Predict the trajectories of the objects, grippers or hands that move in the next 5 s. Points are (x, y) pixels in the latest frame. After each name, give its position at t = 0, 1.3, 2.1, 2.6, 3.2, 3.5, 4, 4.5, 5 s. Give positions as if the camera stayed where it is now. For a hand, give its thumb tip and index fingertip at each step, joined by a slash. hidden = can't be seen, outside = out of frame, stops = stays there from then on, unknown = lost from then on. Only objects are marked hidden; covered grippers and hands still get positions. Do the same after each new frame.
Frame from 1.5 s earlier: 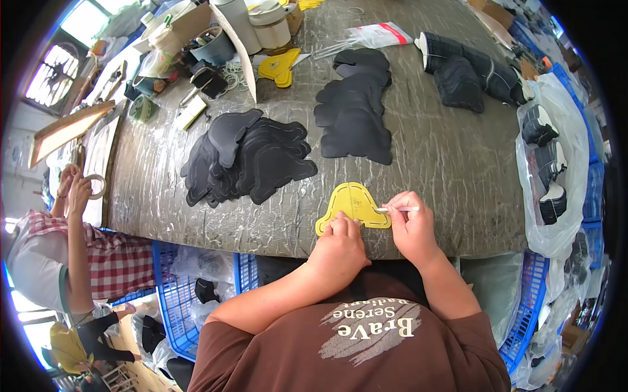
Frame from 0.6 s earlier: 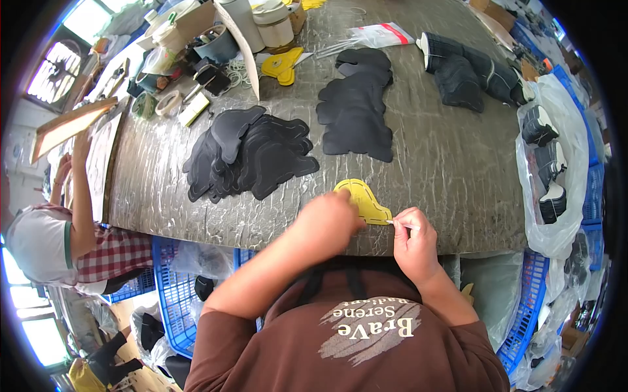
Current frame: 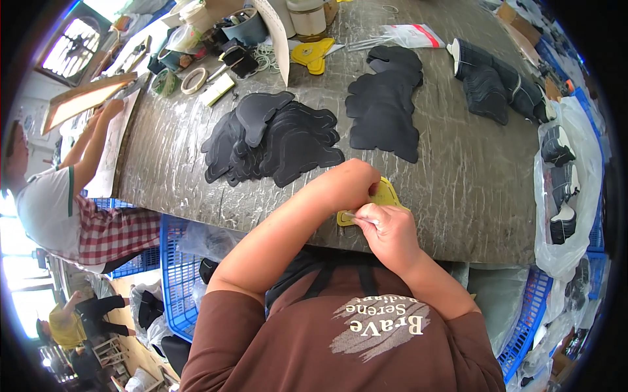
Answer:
yellow slotted template: (381, 197) (375, 203) (379, 205) (372, 199) (365, 198) (380, 200) stops
white marking pen: (364, 219) (393, 212) (410, 220) (413, 151) (407, 203) (406, 210) (404, 212) (406, 211) (418, 189)
black bell-shaped fabric piece: hidden hidden hidden (391, 215) (297, 153) stops
black bell-shaped fabric piece: (385, 131) (385, 131) (385, 131) (385, 131) (390, 204) (378, 220) hidden hidden hidden
left hand: (364, 207)/(367, 193) (361, 206)/(363, 194) (362, 207)/(365, 194) (352, 190)/(359, 166) (360, 179)/(359, 163) (365, 211)/(364, 188) (354, 228)/(356, 214) (359, 234)/(366, 215) (383, 261)/(376, 216)
right hand: (354, 221)/(360, 219) (383, 212)/(392, 212) (404, 218)/(412, 218) (409, 165)/(415, 155) (396, 229)/(406, 209) (397, 228)/(405, 211) (397, 227)/(403, 213) (398, 227)/(405, 213) (409, 186)/(412, 186)

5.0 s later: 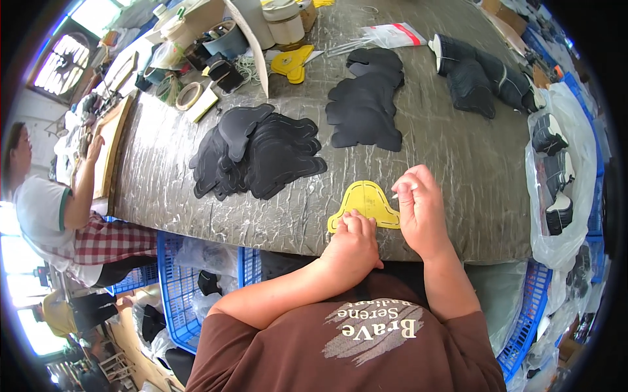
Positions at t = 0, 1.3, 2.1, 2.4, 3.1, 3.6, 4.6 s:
white marking pen: (403, 191) (368, 179) (382, 174) (382, 178) (403, 199) (419, 219) (364, 225)
left hand: (375, 265)/(364, 220) (379, 261)/(367, 220) (377, 261)/(367, 221) (376, 262)/(366, 220) (375, 262)/(365, 221) (375, 262)/(364, 219) (359, 212)/(361, 199)
right hand: (394, 189)/(397, 189) (362, 178)/(369, 176) (378, 170)/(384, 170) (379, 174)/(387, 174) (401, 196)/(405, 199) (415, 218)/(420, 219) (356, 227)/(363, 225)

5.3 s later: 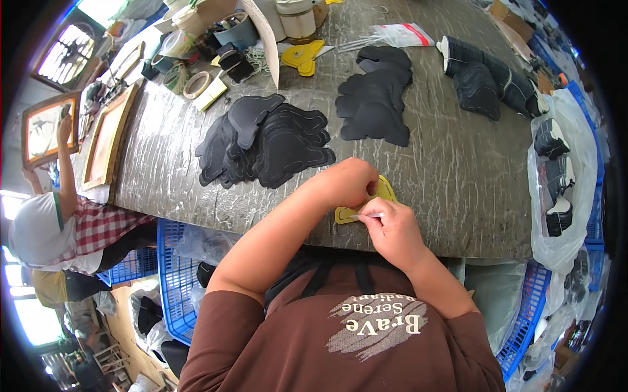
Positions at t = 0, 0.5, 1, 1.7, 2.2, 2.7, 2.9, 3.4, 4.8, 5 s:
yellow slotted template: (379, 194) (379, 194) (370, 200) (371, 201) (377, 203) (370, 203) (301, 164) (376, 198) (379, 191) (379, 191)
white marking pen: (366, 217) (365, 218) (385, 207) (396, 209) (415, 216) (396, 129) (397, 135) (402, 204) stops
black bell-shaped fabric piece: hidden hidden hidden hidden hidden hidden (296, 189) (288, 157) stops
black bell-shaped fabric piece: (375, 122) (375, 122) (375, 122) (375, 122) (375, 122) (372, 119) (373, 129) (380, 218) hidden hidden
left hand: (363, 205)/(366, 193) (361, 204)/(364, 194) (363, 204)/(364, 195) (360, 203)/(362, 194) (362, 204)/(363, 195) (354, 197)/(359, 171) (290, 158)/(284, 145) (374, 182)/(371, 167) (358, 215)/(361, 206) (357, 218)/(362, 208)
right hand: (361, 215)/(367, 215) (362, 217)/(368, 215) (380, 207)/(389, 205) (388, 209)/(396, 208) (411, 214)/(417, 213) (393, 146)/(398, 133) (391, 156)/(400, 144) (391, 224)/(402, 206) (397, 217)/(404, 203) (397, 217)/(404, 202)

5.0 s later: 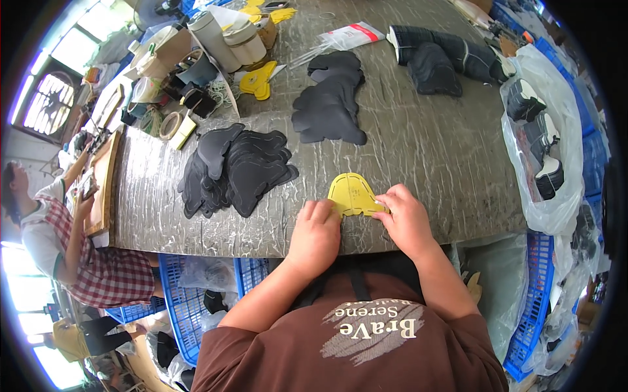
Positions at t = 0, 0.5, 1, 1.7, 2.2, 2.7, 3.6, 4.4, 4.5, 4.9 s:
white marking pen: (380, 203) (392, 183) (347, 195) (356, 168) (365, 163) (370, 163) (397, 200) (402, 220) (402, 220) (381, 214)
left hand: (334, 225)/(337, 214) (376, 255)/(367, 213) (380, 259)/(361, 219) (382, 257)/(369, 212) stops
right hand: (375, 216)/(379, 201) (383, 189)/(386, 188) (340, 196)/(342, 198) (346, 172)/(352, 170) (355, 162)/(363, 162) (362, 163)/(369, 163) (389, 198)/(393, 199) (393, 218)/(399, 219) (394, 217)/(400, 219) (372, 214)/(380, 214)

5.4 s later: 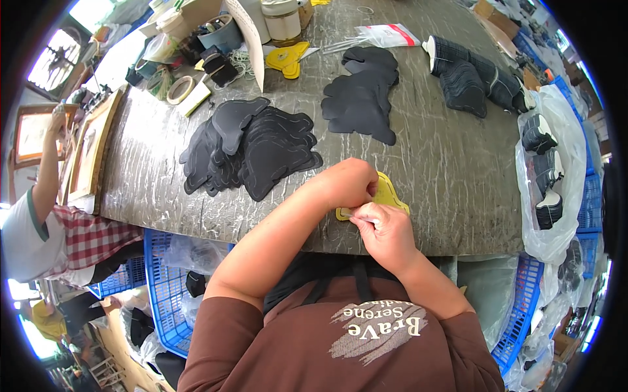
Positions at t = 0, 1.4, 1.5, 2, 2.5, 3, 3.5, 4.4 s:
yellow slotted template: (381, 196) (376, 199) (377, 199) (380, 200) (329, 177) (352, 196) (367, 199) (366, 196)
white marking pen: (365, 219) (394, 207) (398, 208) (420, 213) (383, 126) (394, 206) (391, 211) (391, 211)
black bell-shaped fabric piece: (362, 117) (362, 117) (362, 117) (362, 117) (360, 118) (384, 202) hidden hidden
left hand: (366, 204)/(366, 193) (363, 202)/(364, 195) (364, 203)/(365, 196) (364, 204)/(368, 189) (315, 176)/(308, 158) (347, 181)/(342, 162) (339, 223)/(343, 207) (364, 241)/(368, 213)
right hand: (353, 219)/(359, 218) (387, 204)/(395, 205) (393, 205)/(400, 207) (416, 208)/(421, 209) (378, 144)/(388, 135) (384, 227)/(395, 207) stops

